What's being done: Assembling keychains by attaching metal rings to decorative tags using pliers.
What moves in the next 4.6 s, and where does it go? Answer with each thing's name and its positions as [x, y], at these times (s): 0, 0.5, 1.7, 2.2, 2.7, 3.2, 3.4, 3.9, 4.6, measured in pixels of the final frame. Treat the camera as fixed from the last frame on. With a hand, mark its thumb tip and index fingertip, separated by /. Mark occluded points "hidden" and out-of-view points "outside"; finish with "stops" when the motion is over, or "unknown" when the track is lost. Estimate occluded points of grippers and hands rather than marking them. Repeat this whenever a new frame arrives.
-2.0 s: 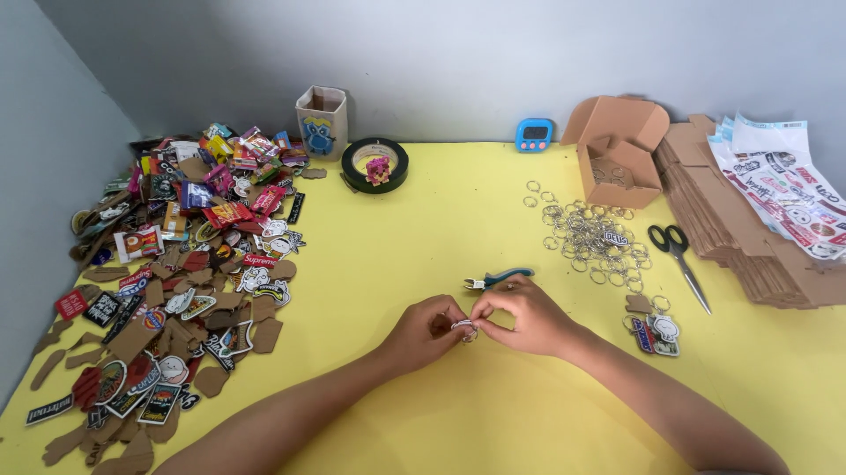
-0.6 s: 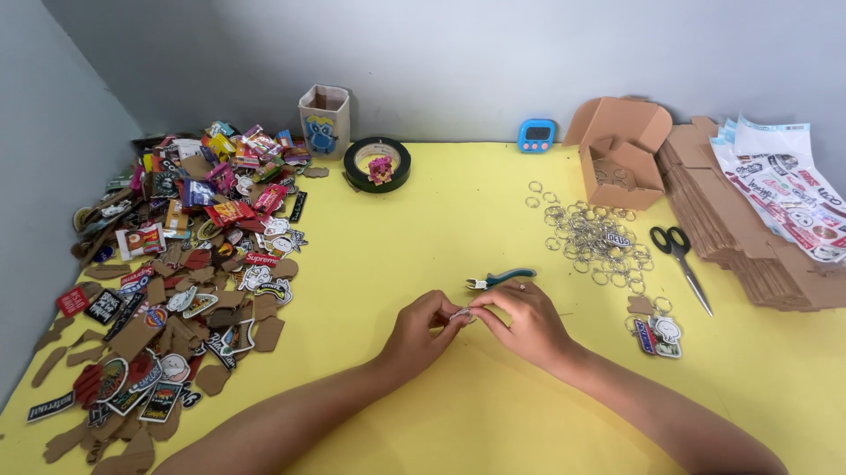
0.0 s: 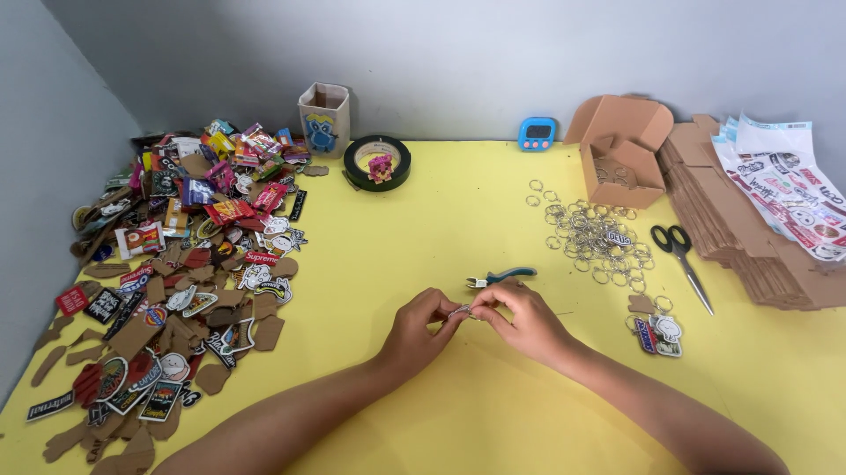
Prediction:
left hand: [462, 317]/[451, 315] [463, 320]/[454, 320] [465, 320]/[459, 318] [468, 327]/[456, 322] [470, 326]/[457, 324] [471, 322]/[456, 324] [470, 321]/[457, 322] [472, 325]/[471, 318] [464, 312]/[464, 310]
right hand: [475, 312]/[475, 309] [476, 314]/[477, 313] [475, 312]/[482, 307] [475, 310]/[468, 308] [471, 315]/[473, 311] [472, 308]/[475, 314] [471, 309]/[475, 312] [472, 313]/[480, 316] [491, 305]/[496, 274]

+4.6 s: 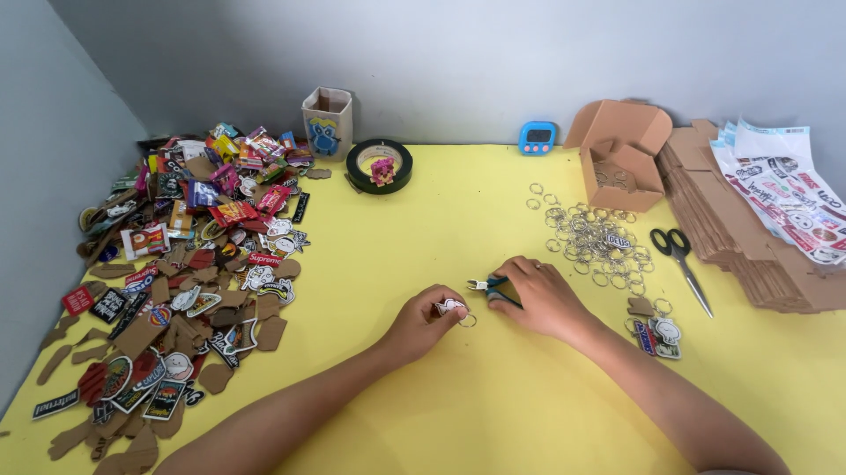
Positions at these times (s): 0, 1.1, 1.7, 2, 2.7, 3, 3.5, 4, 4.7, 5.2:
white cartoon tag with key ring: [455, 309] [458, 316] [457, 319] [459, 320] [459, 326] [459, 327] [458, 330] [457, 331] [460, 331] [451, 311]
teal-handled pliers: [494, 288] [494, 313] [489, 320] [488, 322] [487, 325] [487, 327] [486, 331] [487, 332] [489, 332] [486, 302]
left hand: [465, 313]/[465, 311] [466, 324]/[468, 321] [467, 326]/[468, 322] [467, 328]/[469, 324] [467, 335]/[466, 333] [467, 336]/[466, 334] [467, 340]/[466, 338] [466, 340]/[467, 337] [467, 339]/[467, 335] [460, 313]/[453, 314]
right hand: [492, 306]/[497, 276] [486, 314]/[492, 306] [483, 321]/[485, 310] [482, 322]/[483, 311] [486, 324]/[488, 311] [487, 328]/[487, 313] [485, 326]/[491, 316] [483, 325]/[489, 318] [494, 323]/[495, 322] [474, 319]/[482, 283]

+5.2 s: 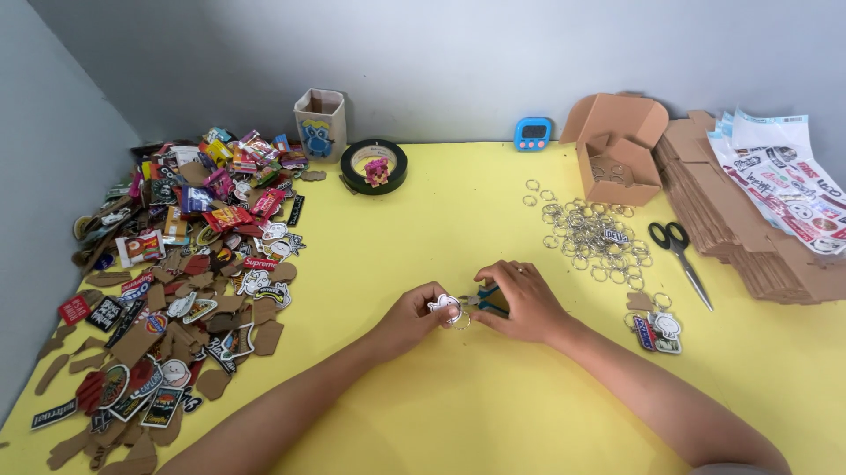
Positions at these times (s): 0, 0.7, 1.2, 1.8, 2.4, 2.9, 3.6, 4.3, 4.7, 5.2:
white cartoon tag with key ring: [447, 310] [460, 318] [514, 341] [665, 317] [664, 321] stops
left hand: [457, 311]/[450, 312] [466, 325]/[459, 320] [466, 330]/[463, 321] [458, 326]/[460, 325] [461, 322]/[464, 318] [209, 256]/[214, 258] [187, 269]/[184, 238] [195, 251]/[195, 234] [189, 250]/[212, 244] [199, 247]/[206, 211]
right hand: [472, 317]/[479, 280] [486, 296]/[484, 293] [504, 306]/[498, 302] [647, 293]/[642, 297] [568, 274]/[558, 264] [443, 401]/[439, 407] [443, 395]/[439, 402] stops

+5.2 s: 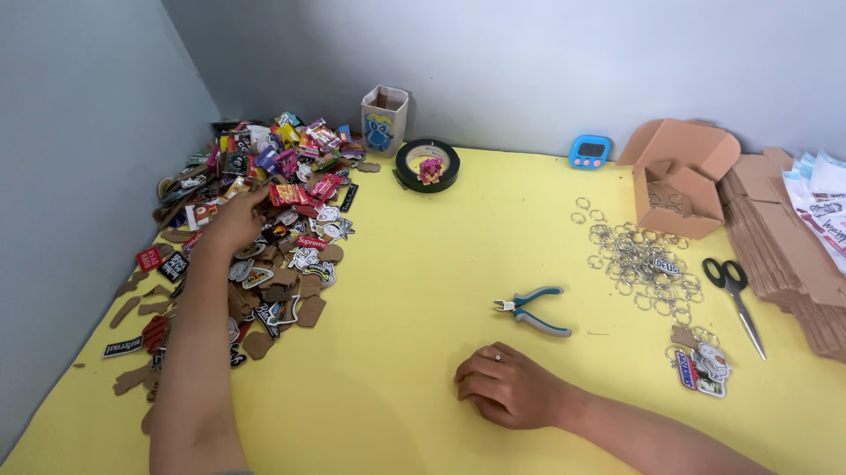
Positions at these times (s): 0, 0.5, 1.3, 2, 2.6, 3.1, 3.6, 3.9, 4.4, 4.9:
black and white lettering tag: hidden hidden hidden hidden hidden hidden [467, 291] [474, 309] [478, 317] [486, 313]
left hand: [260, 218]/[270, 187] [287, 216]/[271, 194] [271, 219]/[280, 223] [297, 217]/[290, 202] [261, 215]/[258, 221] [252, 238]/[258, 233] [471, 289]/[467, 284] [475, 305]/[465, 301] [483, 324]/[471, 310] [481, 318]/[479, 307]
right hand: [471, 391]/[466, 398] [471, 391]/[466, 398] [471, 391]/[466, 398] [472, 390]/[465, 397] [471, 390]/[466, 398] [470, 392]/[465, 398] [469, 393]/[462, 398] [475, 375]/[468, 377] [496, 327]/[498, 318] [502, 318]/[503, 309]

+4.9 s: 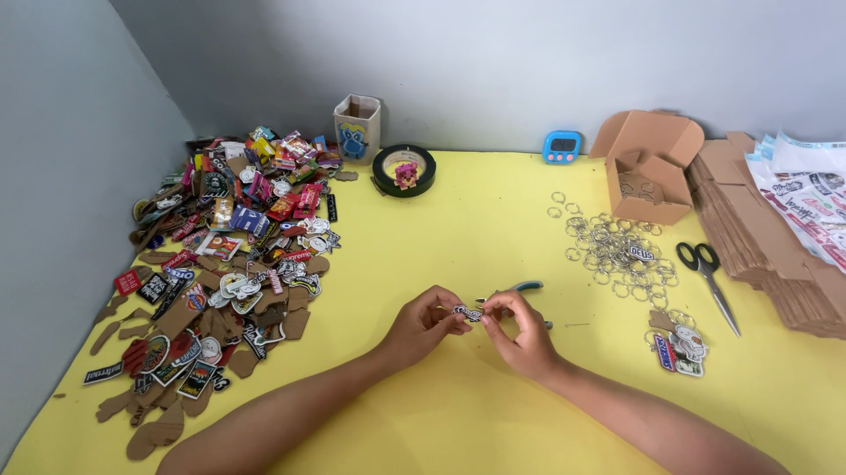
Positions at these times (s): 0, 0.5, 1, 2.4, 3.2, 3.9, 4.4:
black and white lettering tag: [468, 313] [468, 316] [463, 319] [459, 347] [456, 355] [453, 361] [453, 364]
left hand: [463, 318]/[461, 307] [463, 320]/[460, 309] [469, 323]/[468, 315] [311, 201]/[303, 187] [311, 190]/[306, 188] [358, 207]/[356, 205] [319, 197]/[317, 191]
right hand: [484, 317]/[484, 307] [483, 319]/[485, 309] [480, 319]/[482, 309] [475, 342]/[473, 339] [472, 348]/[469, 347] [468, 353]/[463, 353] [468, 357]/[463, 357]

